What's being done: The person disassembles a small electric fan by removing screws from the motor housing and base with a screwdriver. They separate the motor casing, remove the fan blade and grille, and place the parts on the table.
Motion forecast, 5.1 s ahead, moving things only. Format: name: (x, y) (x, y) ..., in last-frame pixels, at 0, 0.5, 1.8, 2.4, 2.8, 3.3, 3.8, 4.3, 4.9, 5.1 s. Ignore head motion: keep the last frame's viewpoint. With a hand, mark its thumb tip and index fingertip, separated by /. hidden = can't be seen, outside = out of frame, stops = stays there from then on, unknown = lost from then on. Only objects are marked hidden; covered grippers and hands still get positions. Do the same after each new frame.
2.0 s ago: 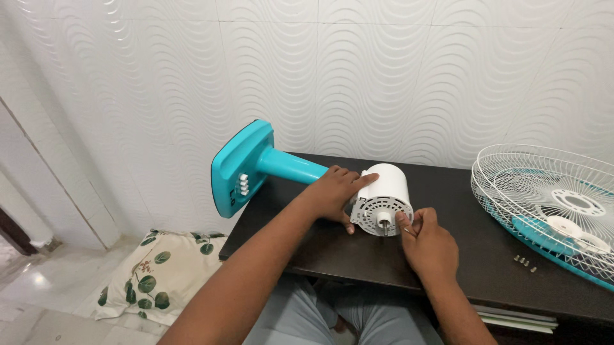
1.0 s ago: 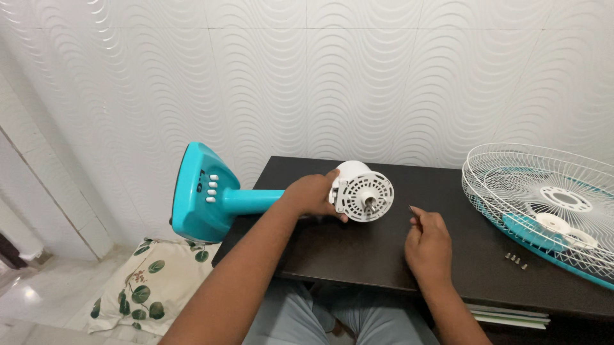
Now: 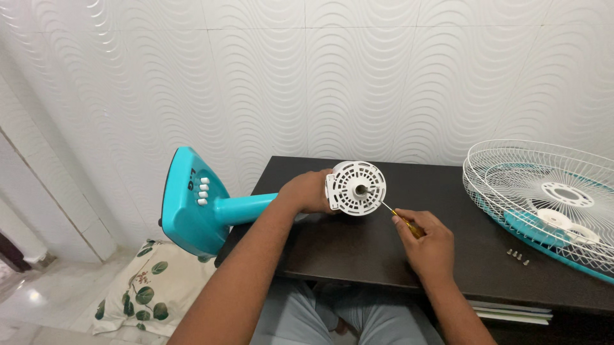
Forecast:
round white slotted motor cover: (359, 189) (362, 195) (363, 201) (363, 201) (363, 203) (362, 207) (364, 207) (364, 208) stops
white cylindrical motor casing: (344, 169) (351, 168) (354, 173) (354, 173) (354, 175) stops
yellow-handled screwdriver: (404, 219) (409, 224) (410, 211) (407, 211) (411, 198) (411, 206) (413, 208) (420, 204) (403, 212) (402, 211)
left hand: (337, 211)/(339, 180) (335, 212)/(335, 170) (335, 216)/(335, 170) (334, 217)/(334, 169) (336, 218)/(335, 171) (336, 216)/(334, 170) (339, 221)/(334, 171) (338, 235)/(335, 170) (340, 214)/(336, 172) (336, 210)/(336, 171)
right hand: (396, 218)/(399, 209) (403, 223)/(407, 216) (404, 211)/(417, 195) (400, 211)/(413, 197) (401, 199)/(423, 176) (405, 204)/(422, 192) (409, 206)/(425, 192) (405, 211)/(404, 205) (388, 211)/(391, 220) (388, 213)/(391, 221)

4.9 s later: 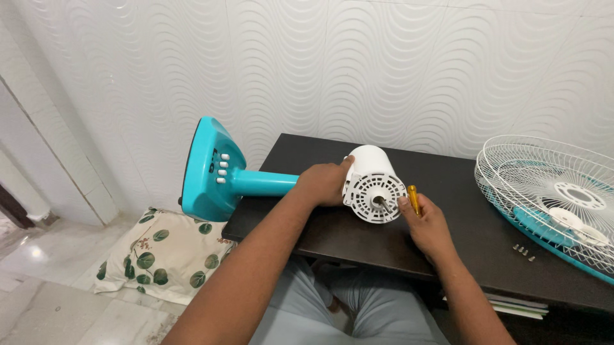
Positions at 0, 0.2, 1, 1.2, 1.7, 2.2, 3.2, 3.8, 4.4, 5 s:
teal fan stand with base and motor: (254, 183) (254, 182) (255, 182) (258, 173) (285, 157) (306, 142) (306, 150) stops
round white slotted motor cover: (377, 198) (376, 199) (381, 210) (383, 208) (412, 202) (411, 194) (386, 203) (395, 201) (477, 225) (609, 189)
white cylindrical motor casing: (370, 162) (367, 162) (371, 164) (372, 164) (397, 162) (410, 153) (411, 164) stops
yellow-handled screwdriver: (414, 200) (413, 200) (421, 201) (427, 204) (457, 211) (457, 208) (429, 207) (443, 213) (540, 274) outside
left hand: (350, 198)/(349, 154) (346, 194)/(349, 154) (347, 196)/(351, 155) (347, 195)/(355, 153) (363, 181)/(383, 154) (380, 157)/(385, 129) (368, 206)/(374, 199) (365, 200)/(366, 196) stops
right hand: (400, 199)/(401, 208) (399, 200)/(401, 208) (405, 202)/(403, 200) (411, 201)/(408, 200) (441, 205)/(440, 200) (440, 201)/(439, 196) (414, 203)/(413, 200) (423, 206)/(424, 207) (505, 258)/(505, 255) (608, 222)/outside

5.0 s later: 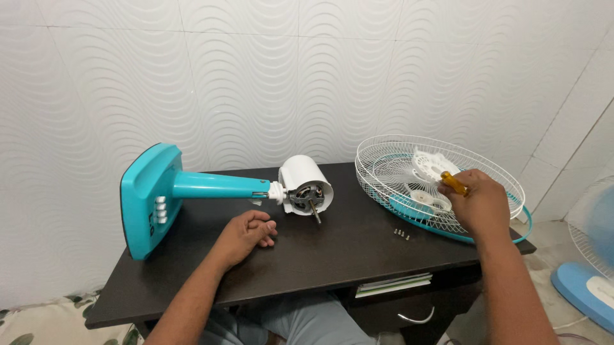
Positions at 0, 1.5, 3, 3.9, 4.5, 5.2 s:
teal fan stand with base and motor: (198, 185) (198, 185) (199, 190) (167, 190) (158, 194) (151, 193)
round white slotted motor cover: (435, 166) (429, 193) stops
white cylindrical motor casing: (305, 176) (305, 176) (305, 176) (281, 200) (273, 202) (274, 211)
yellow-handled screwdriver: (455, 184) (355, 215) (340, 214) (347, 221) (352, 225) (352, 225)
left hand: (271, 223)/(270, 220) (261, 214)/(273, 224) (227, 183)/(229, 187) (158, 194)/(188, 180) (140, 204)/(184, 188) (132, 212)/(179, 188)
right hand: (439, 189)/(447, 184) (346, 217)/(346, 202) (328, 240)/(327, 230) (323, 204)/(322, 204) (283, 212)/(310, 207) (270, 233)/(305, 212)

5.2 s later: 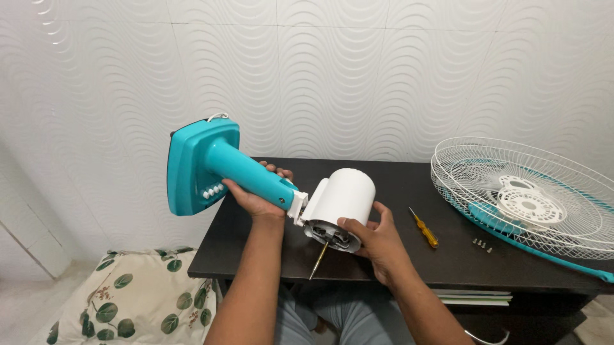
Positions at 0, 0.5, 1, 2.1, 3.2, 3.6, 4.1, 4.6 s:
teal fan stand with base and motor: (237, 169) (236, 169) (233, 165) (237, 173) (236, 178) (235, 179) (243, 173) (253, 166)
white cylindrical motor casing: (342, 201) (353, 197) (352, 201) outside outside outside (611, 205) (611, 205)
left hand: (219, 184)/(261, 167) (218, 184)/(260, 168) (217, 182)/(259, 166) (222, 191)/(249, 168) (223, 193)/(248, 171) (222, 191)/(242, 172) (232, 180)/(252, 171) (254, 165)/(270, 168)
right hand: (343, 222)/(376, 207) (347, 214)/(390, 214) (339, 226)/(385, 208) outside outside outside (330, 247)/(355, 215) (348, 217)/(353, 212)

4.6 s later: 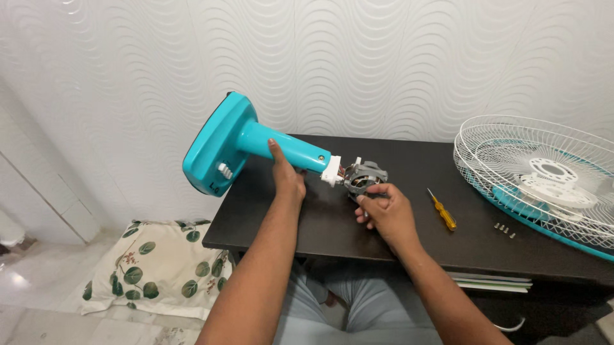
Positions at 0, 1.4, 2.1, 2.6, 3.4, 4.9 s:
teal fan stand with base and motor: (268, 143) (288, 136) (344, 144) (358, 147) (344, 164) (351, 159)
dark desk drawer with silver handle: (508, 319) (508, 319) (508, 319) (508, 319) (508, 319) (525, 337)
left hand: (269, 143)/(286, 146) (256, 172)/(232, 160) (349, 206)/(332, 179) (321, 184)/(313, 162) (310, 150)/(292, 139) (326, 173)/(310, 175)
right hand: (362, 197)/(367, 192) (403, 179)/(400, 174) (347, 199)/(366, 169) (358, 188)/(380, 172) (380, 193)/(386, 171) outside/(501, 344)

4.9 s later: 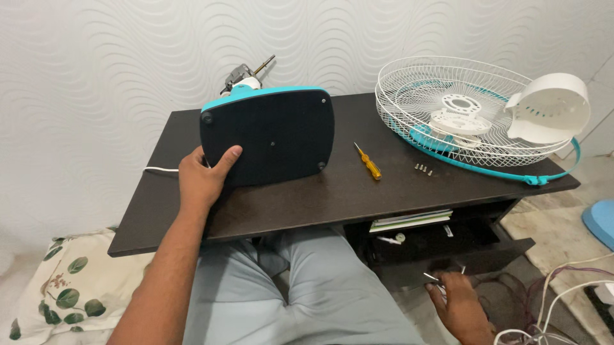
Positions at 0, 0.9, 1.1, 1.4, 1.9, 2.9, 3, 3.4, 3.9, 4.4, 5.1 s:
yellow-handled screwdriver: (368, 162) (368, 162) (368, 162) (368, 162) (368, 162) (361, 161) (356, 157) (335, 181) (335, 181) (336, 176) (337, 172)
dark desk drawer with silver handle: (449, 265) (417, 253) stops
left hand: (240, 149)/(226, 155) (241, 148)/(230, 151) (241, 149)/(229, 152) (241, 151)/(229, 152) (243, 151)/(231, 153) (240, 149)/(219, 139) (241, 149)/(225, 144) (243, 149)/(228, 147) (243, 149)/(230, 147) (257, 167)/(240, 154) (254, 167)/(242, 152)
right hand: (428, 287)/(436, 275) (352, 292)/(354, 285) (356, 317)/(351, 291) (336, 279)/(348, 268) (361, 302)/(363, 301) (359, 164)/(365, 158) (356, 165)/(361, 162) (343, 186)/(342, 191) (340, 186)/(343, 185) (338, 182)/(347, 187) (339, 173)/(345, 183)

